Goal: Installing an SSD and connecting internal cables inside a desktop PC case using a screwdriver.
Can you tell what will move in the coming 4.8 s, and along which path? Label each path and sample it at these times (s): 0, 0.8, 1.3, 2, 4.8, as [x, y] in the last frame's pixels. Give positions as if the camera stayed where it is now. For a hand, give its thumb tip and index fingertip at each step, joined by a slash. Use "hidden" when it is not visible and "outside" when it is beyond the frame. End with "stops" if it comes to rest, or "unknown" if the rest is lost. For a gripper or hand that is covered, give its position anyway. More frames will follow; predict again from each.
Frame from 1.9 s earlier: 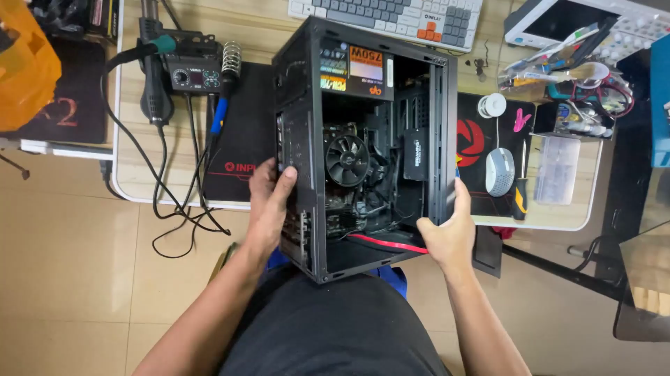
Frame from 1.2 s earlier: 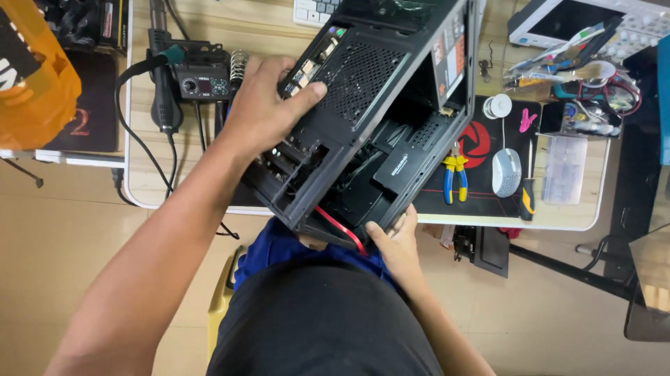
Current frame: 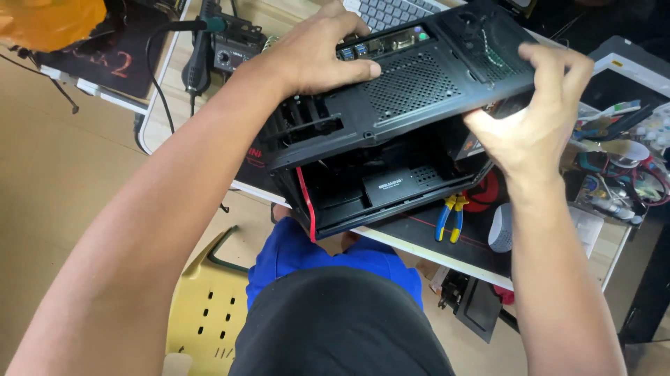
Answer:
black desktop PC case: [393, 120] [381, 118] [380, 118] [382, 109] [396, 111]
left hand: [375, 72]/[365, 31] [338, 187]/[333, 149] [334, 181]/[342, 172] [368, 192]/[374, 194] [356, 193]/[350, 187]
right hand: [463, 94]/[523, 51] [458, 60]/[504, 24] [464, 67]/[505, 29] [466, 75]/[503, 34] [464, 69]/[483, 56]

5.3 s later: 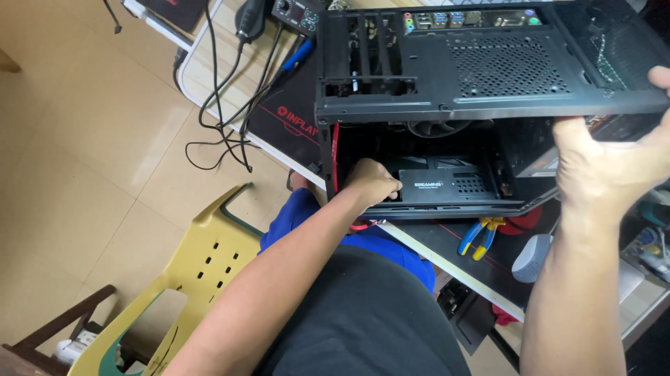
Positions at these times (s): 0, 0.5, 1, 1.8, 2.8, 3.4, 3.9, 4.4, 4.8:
black desktop PC case: [476, 110] [476, 113] [473, 113] [467, 115] [476, 112] [466, 119] [463, 120] [471, 119] [470, 120]
red SATA cable: [335, 162] [335, 162] [335, 162] [335, 162] [335, 162] [335, 162] [324, 183] [331, 192] [352, 198]
left hand: [398, 187]/[399, 194] [401, 185]/[394, 196] [396, 196]/[390, 205] [452, 242]/[414, 238] [394, 197]/[398, 185] [377, 182]/[393, 173] [382, 248]/[377, 238] [409, 267]/[397, 264] [428, 220]/[426, 223]
right hand: [569, 97]/[649, 70] [565, 95]/[648, 72] [569, 93]/[650, 70] [572, 110]/[658, 77] [568, 96]/[648, 69] [572, 103]/[653, 68] [581, 95]/[661, 85] [578, 103]/outside [578, 110]/[665, 81]

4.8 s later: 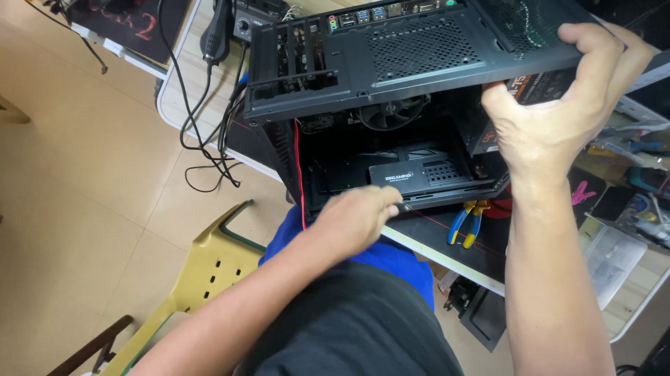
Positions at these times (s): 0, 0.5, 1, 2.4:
red SATA cable: [301, 193] [292, 179] [296, 162] hidden
left hand: [392, 209]/[393, 213] [401, 182]/[404, 179] [362, 193]/[357, 194] [360, 191]/[367, 194]
right hand: [502, 80]/[564, 38] [499, 81]/[562, 40] [496, 80]/[559, 40] [491, 63]/[508, 54]

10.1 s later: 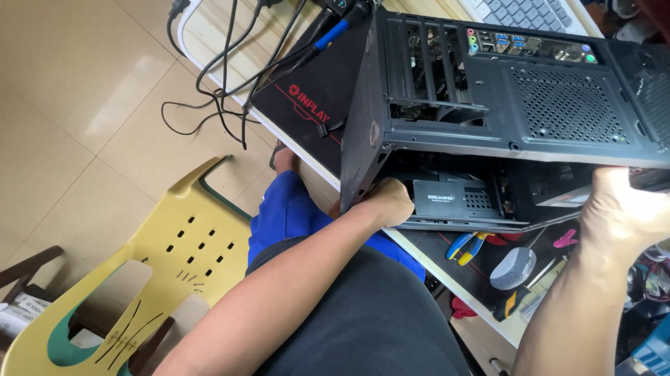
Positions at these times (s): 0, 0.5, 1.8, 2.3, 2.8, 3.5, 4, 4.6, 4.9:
black desktop PC case: [502, 127] [505, 131] [503, 134] [506, 137] [509, 131] [464, 124] [478, 128] [479, 133] [472, 133]
red SATA cable: hidden hidden [355, 171] [344, 169] [332, 159] [348, 172] [348, 164] [346, 171] [344, 175]
left hand: [405, 209]/[398, 205] [416, 206]/[406, 202] [422, 199]/[426, 194] [413, 229]/[401, 206] [401, 222]/[386, 198] [419, 227]/[405, 207] stops
right hand: [618, 138]/[643, 127] [620, 129]/[658, 112] [610, 164]/outside [644, 166]/outside [655, 183]/outside [538, 255]/[538, 245] [478, 212]/[475, 180] [477, 212]/[469, 192] [476, 212]/[468, 193]

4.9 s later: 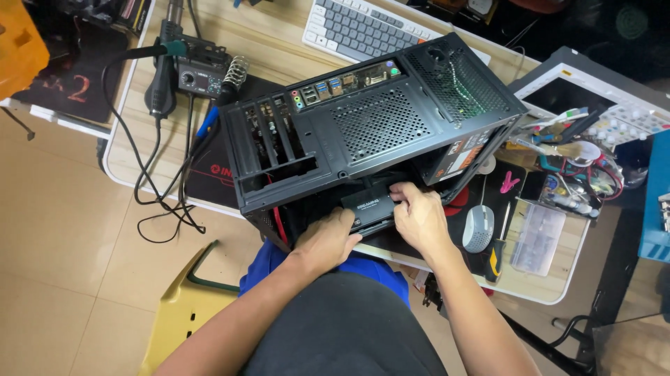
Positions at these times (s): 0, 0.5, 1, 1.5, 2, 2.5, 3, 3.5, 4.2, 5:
black desktop PC case: [366, 144] [366, 140] [377, 146] [376, 148] [381, 147] [372, 143] [372, 155] [370, 189] [334, 196] [343, 197]
red SATA cable: [280, 225] [279, 223] [279, 209] [332, 205] [290, 228] stops
black and yellow screwdriver: [496, 253] [496, 253] [496, 253] [496, 253] [496, 253] [496, 253] [496, 253] [496, 253] [502, 249] [523, 263]
left hand: [360, 239]/[347, 226] [361, 237]/[346, 225] [358, 238]/[348, 220] [336, 213]/[333, 208] [339, 266]/[340, 260] [285, 144]/[302, 116] [266, 148]/[290, 114] [260, 220]/[274, 184] [254, 232]/[252, 213] [400, 203]/[389, 178]
right hand: [403, 202]/[390, 190] [386, 228]/[381, 214] [374, 150]/[357, 162] [371, 151]/[361, 156] [369, 150]/[364, 151] [339, 202]/[338, 186] [345, 258]/[359, 241] [379, 281]/[383, 267] [489, 260]/[518, 254] [556, 292]/[583, 283]

